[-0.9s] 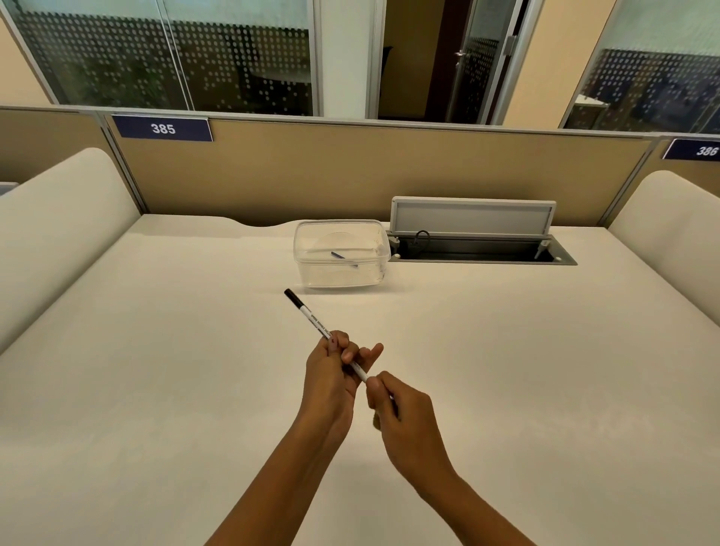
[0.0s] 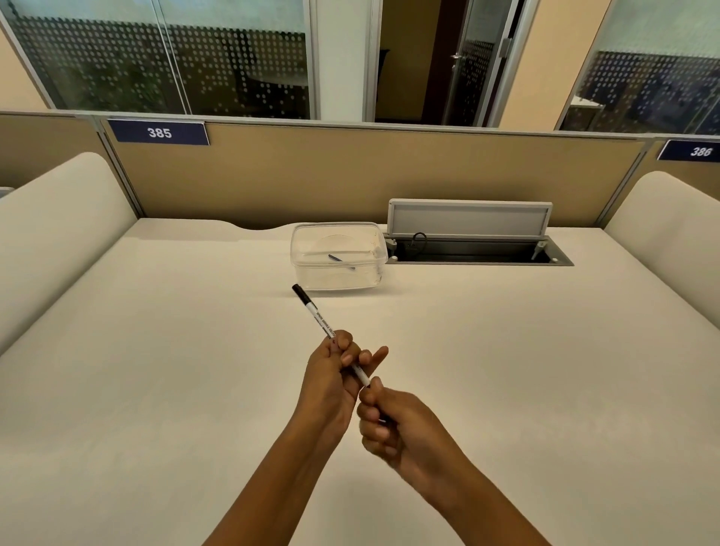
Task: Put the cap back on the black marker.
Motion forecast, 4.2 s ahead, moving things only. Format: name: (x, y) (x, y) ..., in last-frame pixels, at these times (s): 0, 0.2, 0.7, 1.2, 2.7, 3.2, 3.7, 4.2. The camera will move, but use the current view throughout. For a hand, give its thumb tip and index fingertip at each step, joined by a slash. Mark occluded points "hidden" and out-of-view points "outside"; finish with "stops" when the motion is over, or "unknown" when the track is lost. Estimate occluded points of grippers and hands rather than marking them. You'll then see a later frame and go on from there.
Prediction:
left hand: (346, 345)/(349, 348) (339, 344)/(351, 348) (351, 354)/(351, 355) (357, 346)/(354, 349) (344, 348)/(355, 355) (351, 348)/(357, 354) (351, 352)/(359, 358) (345, 340)/(349, 344)
right hand: (372, 379)/(367, 402) (360, 395)/(365, 402) (377, 382)/(369, 411) (382, 376)/(383, 397) (375, 381)/(370, 399) (383, 382)/(377, 400) (382, 393)/(374, 408) (370, 377)/(372, 382)

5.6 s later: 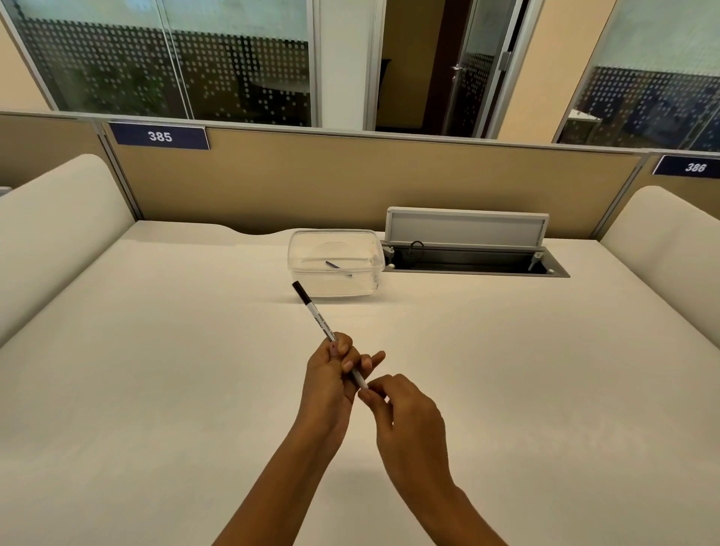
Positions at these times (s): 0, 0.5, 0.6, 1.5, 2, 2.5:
white marker with black cap: (335, 343) (344, 348) (342, 349) (406, 383) (404, 397) (404, 398)
left hand: (343, 352)/(349, 356) (350, 360)/(353, 362) (347, 357)/(354, 362) (331, 416)/(313, 394) (328, 418)/(312, 397) (325, 418)/(312, 396)
right hand: (362, 387)/(363, 400) (371, 394)/(364, 416) (371, 391)/(358, 417) (411, 421)/(415, 432) (410, 442)/(417, 451) (405, 443)/(415, 447)

